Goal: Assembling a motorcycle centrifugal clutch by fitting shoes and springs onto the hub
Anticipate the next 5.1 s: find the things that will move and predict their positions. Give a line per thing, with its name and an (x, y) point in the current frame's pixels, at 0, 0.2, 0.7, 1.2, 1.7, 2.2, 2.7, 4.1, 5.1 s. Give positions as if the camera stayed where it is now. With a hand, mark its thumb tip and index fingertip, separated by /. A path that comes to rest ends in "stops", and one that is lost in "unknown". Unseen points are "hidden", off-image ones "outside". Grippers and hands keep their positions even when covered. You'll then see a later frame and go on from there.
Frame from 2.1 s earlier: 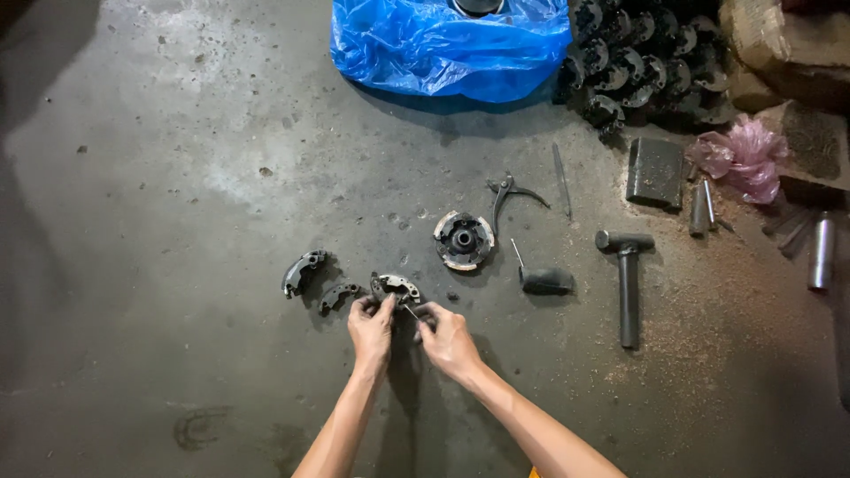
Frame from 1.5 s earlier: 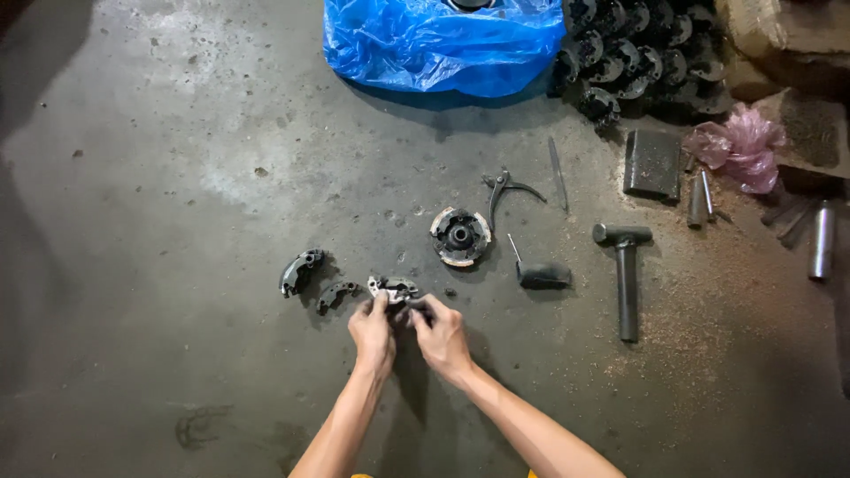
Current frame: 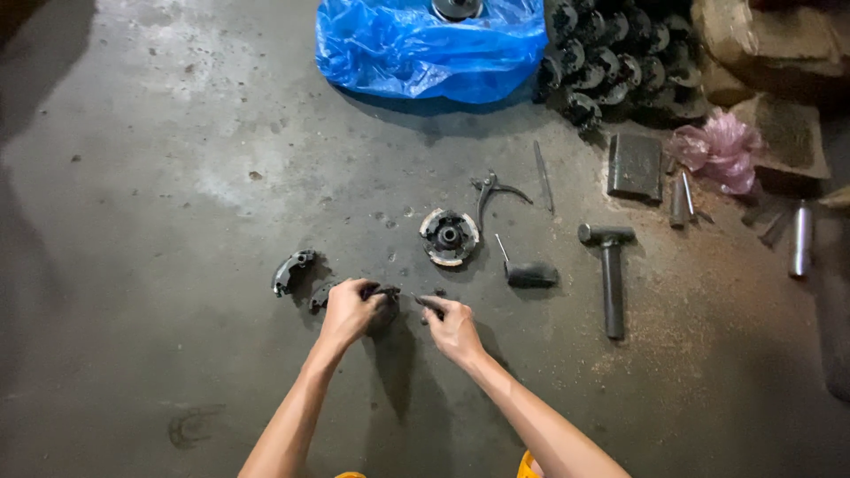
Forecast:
thin wire hook: (425, 303) (417, 306) (432, 292) (422, 292) (427, 301) (427, 298) (437, 292) (442, 299) (409, 289)
curved clutch shoe: (380, 291) (379, 280) (375, 281) (386, 284) (387, 292) (388, 284) (346, 257) (355, 218) (355, 218)
curved clutch shoe: hidden hidden hidden hidden hidden hidden (380, 289) (402, 277) (376, 281)
left hand: (381, 301)/(375, 290) (374, 290)/(371, 280) (371, 289)/(373, 275) (382, 289)/(385, 277) (385, 309)/(386, 298) (393, 305)/(383, 298) (352, 262)/(348, 256) (395, 289)/(365, 267) (377, 279)/(372, 282)
right hand: (428, 313)/(420, 302) (420, 312)/(413, 304) (415, 291)/(407, 286) (413, 291)/(406, 288) (408, 300)/(408, 301) (406, 291)/(408, 292) (413, 282)/(411, 279) (413, 274)/(416, 279) (411, 296)/(400, 273)

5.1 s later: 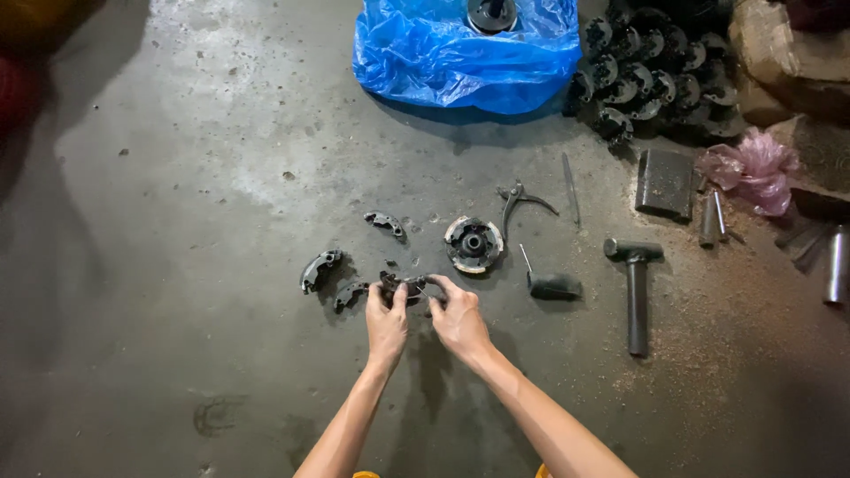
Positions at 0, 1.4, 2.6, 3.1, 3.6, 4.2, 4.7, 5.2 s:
round clutch hub with shoes: (474, 244) (474, 244) (474, 244) (474, 244) (461, 253) (419, 280) (440, 294) (440, 294)
metal pliers: (515, 199) (515, 199) (515, 199) (515, 199) (515, 199) (515, 199) (515, 199) (540, 223)
thin wire hook: (438, 296) hidden (541, 347) stops
curved clutch shoe: (402, 285) (404, 294) (360, 220) (377, 228) stops
left hand: (403, 284)/(397, 287) (384, 284)/(396, 289) (357, 234)/(367, 214) (396, 253)/(407, 225) (451, 285)/(476, 231) (456, 295)/(456, 273) (423, 306)/(421, 304) (417, 315)/(414, 309)
right hand: (437, 303)/(426, 280) (428, 298)/(417, 283) (426, 307)/(423, 291) (494, 346)/(486, 332) (480, 330)/(477, 305) (475, 278)/(471, 279) (490, 254)/(498, 263) (529, 213)/(531, 205)

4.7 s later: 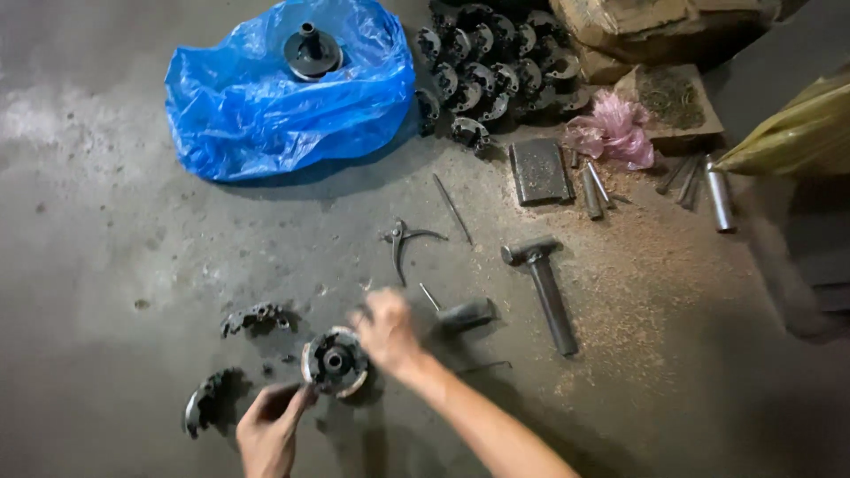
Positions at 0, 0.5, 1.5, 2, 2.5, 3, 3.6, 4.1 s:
metal pliers: (400, 236) (407, 250) (347, 416) (358, 418) (345, 435) (351, 346) (384, 370) (366, 376)
left hand: (304, 395)/(302, 392) (314, 393)/(311, 386) (317, 428)/(318, 414) (336, 431)/(333, 413) (316, 424)/(313, 414) (296, 398)/(294, 390) (335, 370)/(332, 369) (337, 373)/(333, 370)
right hand: (354, 314)/(364, 321) (390, 245)/(390, 237) (351, 429)/(369, 438) (357, 438)/(378, 442) (340, 452)/(368, 469) (337, 357)/(349, 365) (384, 381)/(386, 401) (370, 381)/(371, 397)

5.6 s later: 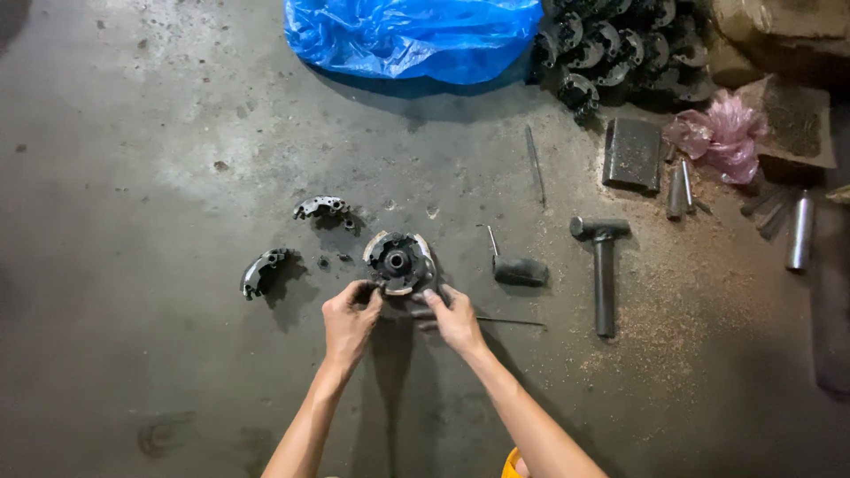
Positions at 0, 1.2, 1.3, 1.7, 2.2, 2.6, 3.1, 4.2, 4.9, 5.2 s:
metal pliers: (432, 292) (425, 296) (428, 292) (441, 247) (432, 264) (453, 282) (436, 289) (447, 288) (434, 287) (444, 288)
left hand: (377, 295)/(377, 289) (407, 283)/(402, 280) (407, 283)/(403, 279) (411, 280)/(406, 276) (385, 307)/(359, 285) (340, 268)/(346, 260) (384, 304)/(389, 290) (397, 284)/(393, 275) (414, 312)/(411, 306) (392, 304)/(391, 290)
right hand: (407, 293)/(423, 290) (428, 300)/(422, 320) (428, 292)/(426, 319) (444, 267)/(440, 283) (428, 277)/(433, 280) (429, 284)/(434, 293) (418, 305)/(425, 312) (435, 302)/(438, 312) (417, 300)/(428, 306) (436, 295)/(435, 315)

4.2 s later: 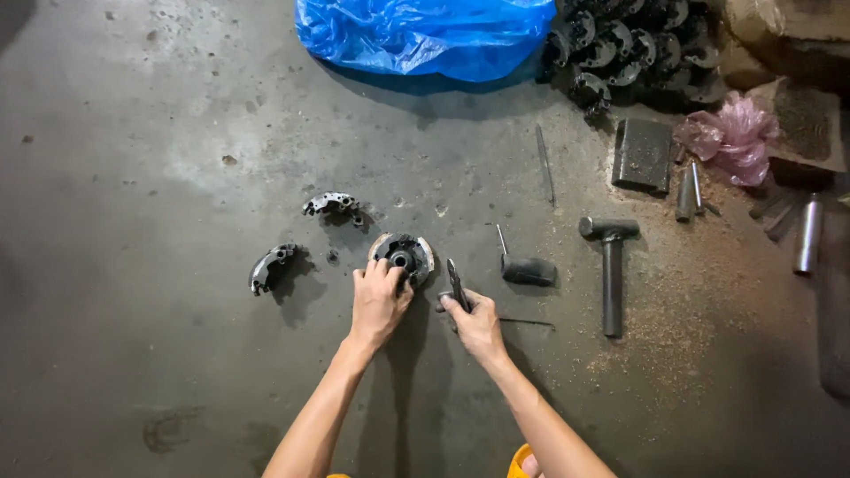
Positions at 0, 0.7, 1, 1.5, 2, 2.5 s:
metal pliers: (457, 288) (445, 288) (455, 289) (428, 323) stops
left hand: (407, 284)/(403, 275) (425, 312)/(422, 307) (402, 304)/(401, 290) (406, 313)/(407, 300) (420, 321)/(420, 308) (415, 315)/(415, 302)
right hand: (444, 302)/(448, 312) (428, 300)/(438, 306) (447, 296)/(447, 316) (430, 327)/(441, 350) (425, 342)/(439, 355) (429, 345)/(426, 344)

